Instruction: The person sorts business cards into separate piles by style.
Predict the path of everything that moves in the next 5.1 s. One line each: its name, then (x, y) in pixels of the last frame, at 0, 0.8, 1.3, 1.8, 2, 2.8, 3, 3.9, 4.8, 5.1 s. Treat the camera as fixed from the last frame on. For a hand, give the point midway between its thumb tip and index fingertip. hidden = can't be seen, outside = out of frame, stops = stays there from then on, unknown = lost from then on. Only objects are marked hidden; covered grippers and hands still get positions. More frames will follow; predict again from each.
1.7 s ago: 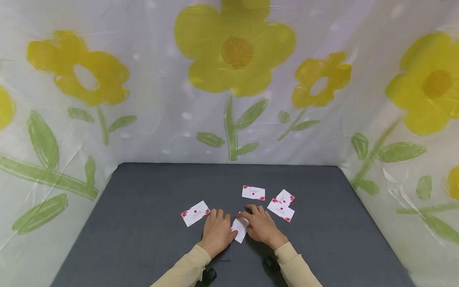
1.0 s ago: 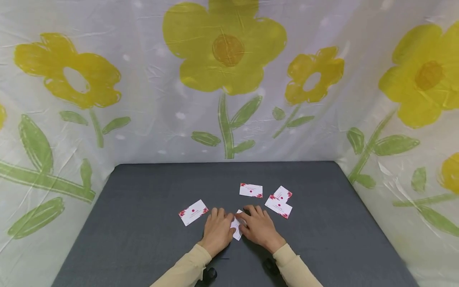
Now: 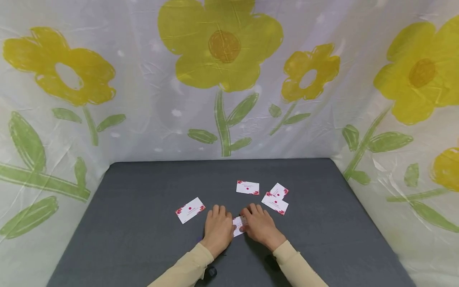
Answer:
white business card with red flowers and contact details: (238, 226) (242, 233) (244, 250) (245, 252) stops
white business card with red flowers and logo: (190, 210) (190, 210) (190, 210) (190, 210) (190, 210) (190, 210) (190, 210) (189, 213) (194, 213) (206, 210)
left hand: (227, 223) (229, 227) (230, 241) (232, 243) (231, 242) (232, 237) (221, 229) (177, 220) (181, 216) (191, 214)
right hand: (238, 222) (243, 224) (245, 240) (247, 242) (248, 242) (246, 240) (240, 232) (190, 209) (196, 205) (209, 204)

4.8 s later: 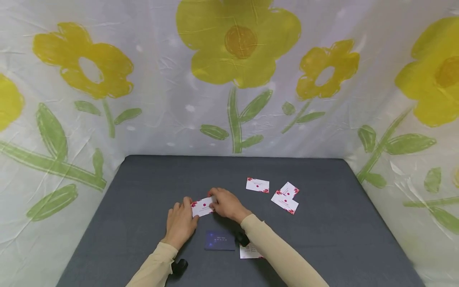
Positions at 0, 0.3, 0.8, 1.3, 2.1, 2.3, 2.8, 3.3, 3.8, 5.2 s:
white business card with red flowers and logo: (203, 207) (215, 206) (246, 223) (255, 242) (255, 247) stops
left hand: (191, 209) (200, 208) (229, 218) (238, 234) (239, 236) (240, 236) (239, 236) (239, 238) (241, 237) (246, 186)
right hand: (206, 200) (218, 200) (251, 218) (261, 233) (262, 238) (263, 238) (262, 239) (261, 239) (261, 239) (260, 189)

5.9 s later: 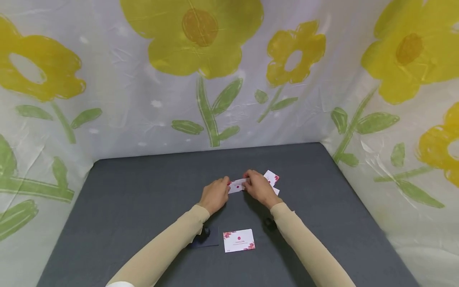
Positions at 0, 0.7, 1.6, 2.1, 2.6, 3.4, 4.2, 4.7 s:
white business card with red flowers and logo: (237, 186) (236, 202) (238, 238) stops
left hand: (225, 187) (221, 199) (220, 233) (219, 232) (220, 231) (219, 233) (229, 226) (243, 192)
right hand: (240, 181) (241, 195) (243, 227) (243, 229) (244, 228) (244, 228) (245, 226) (272, 192)

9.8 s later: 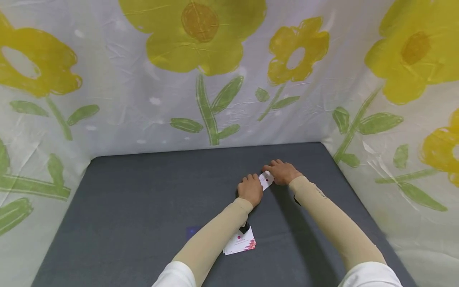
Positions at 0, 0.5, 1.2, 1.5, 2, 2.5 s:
white business card with red flowers and logo: (265, 180) (258, 182) (239, 212) (238, 227) (237, 237) (238, 240)
left hand: (254, 184) (244, 182) (221, 209) (221, 223) (220, 231) (219, 232)
right hand: (266, 175) (260, 173) (245, 204) (245, 218) (243, 225) (244, 227)

